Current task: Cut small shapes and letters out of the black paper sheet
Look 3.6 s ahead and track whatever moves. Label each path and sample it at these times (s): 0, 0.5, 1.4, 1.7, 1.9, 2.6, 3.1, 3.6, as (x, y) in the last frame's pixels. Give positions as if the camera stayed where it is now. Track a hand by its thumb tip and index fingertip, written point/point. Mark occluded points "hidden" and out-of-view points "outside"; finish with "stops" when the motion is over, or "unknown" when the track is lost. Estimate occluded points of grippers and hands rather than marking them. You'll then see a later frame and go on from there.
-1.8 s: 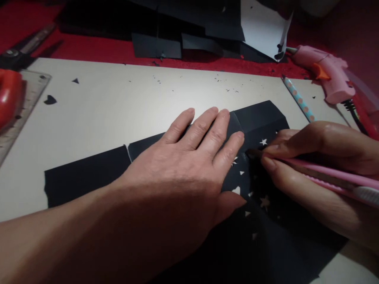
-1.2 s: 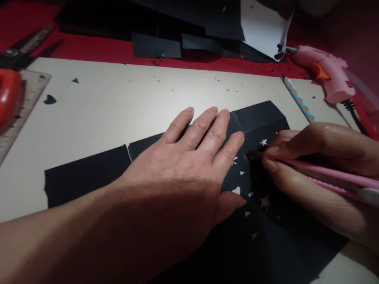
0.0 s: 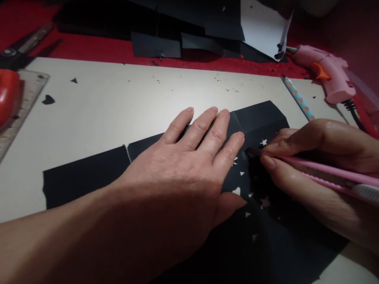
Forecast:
black paper sheet with cut-out shapes: (219, 217) (220, 217) (219, 218) (217, 221) (215, 221) (188, 221) (176, 221) (170, 224)
pink craft knife: (322, 174) (322, 173) (332, 169) (336, 162) (346, 162) (361, 185) (341, 181) (328, 183)
left hand: (238, 189)/(241, 133) (237, 190)/(239, 133) (237, 190)/(239, 133) (234, 188)/(237, 134) (236, 184)/(237, 135) (229, 195)/(240, 140) (219, 197)/(240, 143) (229, 198)/(240, 135)
right hand: (262, 159)/(270, 162) (263, 161)/(272, 162) (276, 159)/(283, 160) (275, 152)/(283, 153) (278, 153)/(285, 154) (270, 176)/(269, 179) (274, 175)/(273, 176) (265, 179)/(268, 181)

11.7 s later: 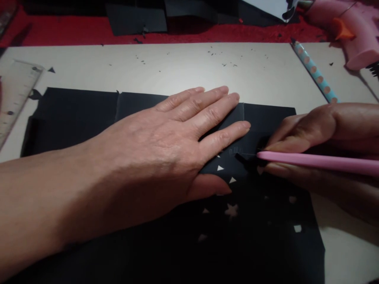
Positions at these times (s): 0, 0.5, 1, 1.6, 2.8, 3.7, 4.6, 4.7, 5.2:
black paper sheet with cut-out shapes: (172, 213) (172, 213) (172, 212) (193, 211) (203, 205) stops
pink craft knife: hidden (321, 162) (329, 150) hidden (341, 137) (333, 144) (334, 148) (334, 147) (334, 141)
left hand: (224, 183)/(246, 128) (227, 175)/(245, 125) (220, 178)/(244, 123) (222, 150)/(217, 99) (239, 159)/(236, 108) (240, 158)/(237, 106) (236, 164)/(238, 106) stops

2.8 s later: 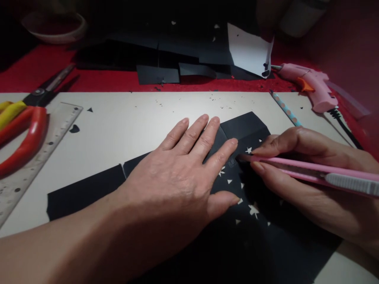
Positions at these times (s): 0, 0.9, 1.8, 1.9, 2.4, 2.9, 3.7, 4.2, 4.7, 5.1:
left hand: (238, 184)/(233, 139) (238, 183)/(233, 138) (235, 188)/(235, 138) (234, 189)/(234, 138) (234, 189)/(235, 138) (234, 188)/(235, 137) (233, 189)/(234, 139) (232, 191)/(235, 138) (232, 194)/(235, 139) (233, 196)/(235, 139)
right hand: (250, 161)/(254, 162) (253, 160)/(256, 157) (256, 160)/(264, 159) (251, 162)/(260, 162) (252, 161)/(256, 162) (254, 163)/(256, 164) (254, 161)/(258, 159) (252, 161)/(254, 159) (255, 162)/(258, 165) (254, 157)/(258, 156)

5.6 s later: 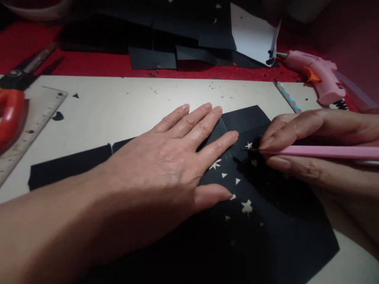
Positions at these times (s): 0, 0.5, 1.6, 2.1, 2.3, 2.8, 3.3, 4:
black paper sheet with cut-out shapes: (192, 221) (160, 229) (159, 222) stops
pink craft knife: (320, 153) (326, 172) hidden (313, 168) (313, 168) (312, 169) (310, 167) (310, 166)
left hand: (226, 188)/(237, 134) (225, 206)/(233, 135) (224, 203)/(234, 138) (223, 210)/(233, 136) (223, 210)/(232, 136) (228, 208)/(234, 138) unknown
right hand: (265, 163)/(267, 154) (258, 163)/(262, 166) unknown

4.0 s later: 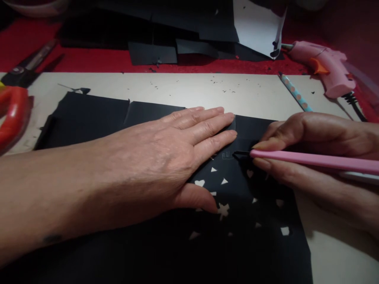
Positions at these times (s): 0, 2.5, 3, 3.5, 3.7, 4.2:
black paper sheet with cut-out shapes: (162, 215) (163, 216) (177, 227) (183, 225) (194, 225) (195, 225)
pink craft knife: (314, 161) (316, 155) hidden (354, 157) (342, 164) (325, 166)
left hand: (226, 205)/(238, 136) (223, 200)/(238, 134) (225, 186)/(225, 128) (231, 191)/(228, 122) (235, 189)/(226, 122) (238, 190)/(228, 123)
right hand: (254, 161)/(260, 160) (259, 159)/(268, 159) (279, 145)/(289, 151) (256, 143)/(258, 145) (255, 149)/(260, 153) (249, 153)/(254, 153)

